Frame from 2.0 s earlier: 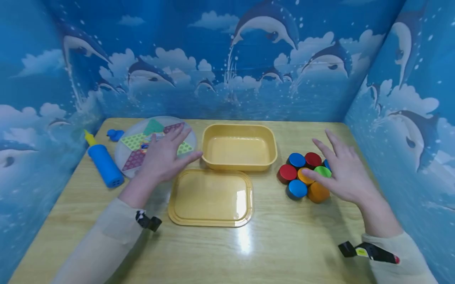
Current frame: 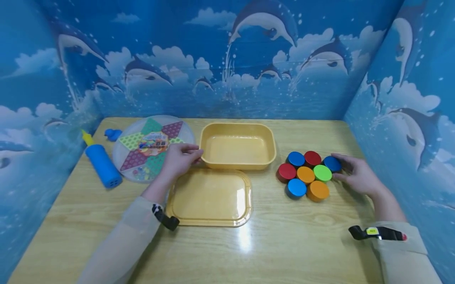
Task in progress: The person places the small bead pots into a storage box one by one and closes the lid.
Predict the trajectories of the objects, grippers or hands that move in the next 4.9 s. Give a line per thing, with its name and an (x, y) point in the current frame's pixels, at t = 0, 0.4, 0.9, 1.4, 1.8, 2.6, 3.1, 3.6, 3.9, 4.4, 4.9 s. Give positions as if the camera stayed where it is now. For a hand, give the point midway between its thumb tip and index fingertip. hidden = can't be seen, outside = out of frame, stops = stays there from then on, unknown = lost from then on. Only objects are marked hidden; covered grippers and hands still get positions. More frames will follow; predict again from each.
blue-lidded bead pot: (332, 165) (334, 163) (336, 155) (322, 151) (306, 148) (276, 142) (257, 139) (241, 139) (232, 138) (222, 138) (216, 141)
right hand: (330, 165) (333, 162) (334, 154) (321, 150) (305, 148) (274, 142) (255, 139) (239, 140) (230, 138) (219, 139) (214, 140)

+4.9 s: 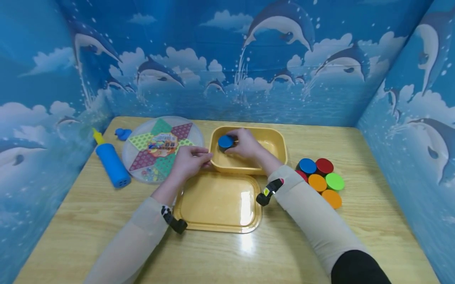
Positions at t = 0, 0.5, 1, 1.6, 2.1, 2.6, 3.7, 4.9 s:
right hand: (224, 143) (226, 140) (242, 139) (260, 144) (281, 154) (312, 167) (330, 199) (334, 198)

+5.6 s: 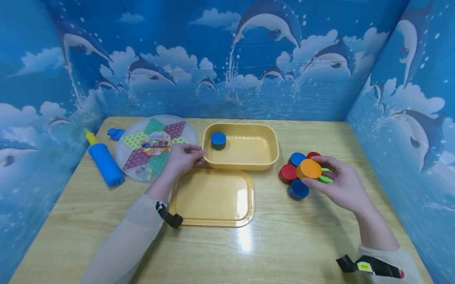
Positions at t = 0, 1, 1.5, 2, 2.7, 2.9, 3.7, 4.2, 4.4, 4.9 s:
orange-lidded bead pot: (309, 170) (271, 144) (253, 141) (243, 137) (233, 140) stops
right hand: (306, 170) (268, 143) (251, 140) (241, 136) (231, 139) (230, 140) (260, 137) (295, 144) (310, 152) (323, 172)

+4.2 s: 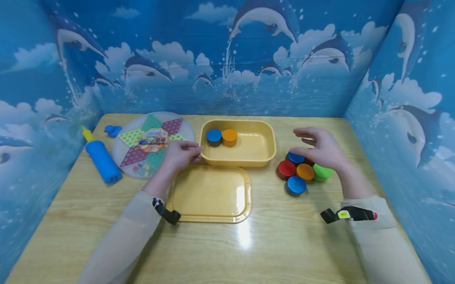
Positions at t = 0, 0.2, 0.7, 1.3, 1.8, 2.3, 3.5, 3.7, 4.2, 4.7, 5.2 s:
green-lidded bead pot: (322, 172) (322, 172) (322, 171) (326, 167) (321, 150) (278, 133) (244, 138) stops
right hand: (292, 140) (307, 149) (320, 169) (323, 167) (318, 150) (275, 132) (241, 137) (241, 137) (255, 133) (283, 138) (308, 144)

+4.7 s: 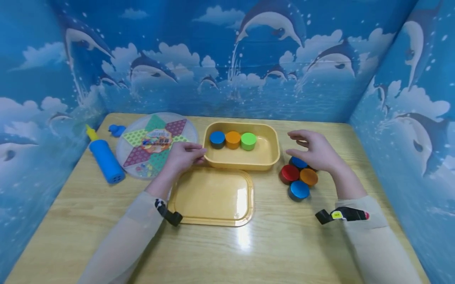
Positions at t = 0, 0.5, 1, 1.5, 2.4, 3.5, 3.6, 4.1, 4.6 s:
red-lidded bead pot: (315, 161) (315, 161) (316, 161) (318, 156) (290, 138) (266, 138) (266, 138) (263, 142) (264, 142)
right hand: (287, 142) (313, 149) (314, 159) (316, 154) (289, 136) (263, 137) (262, 137) (261, 142) (261, 141)

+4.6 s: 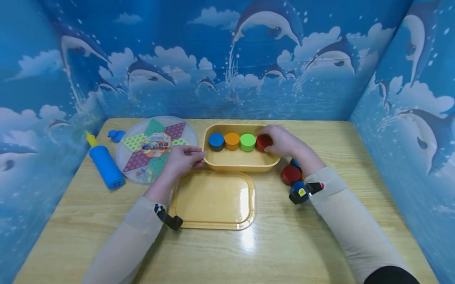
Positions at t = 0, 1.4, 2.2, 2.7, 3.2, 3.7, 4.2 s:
orange-lidded bead pot: (308, 177) (308, 177) (310, 177) (310, 176) (313, 178) (317, 168) (299, 157)
right hand: (261, 142) (304, 161) (310, 177) (311, 177) (311, 178) (315, 167) (298, 156)

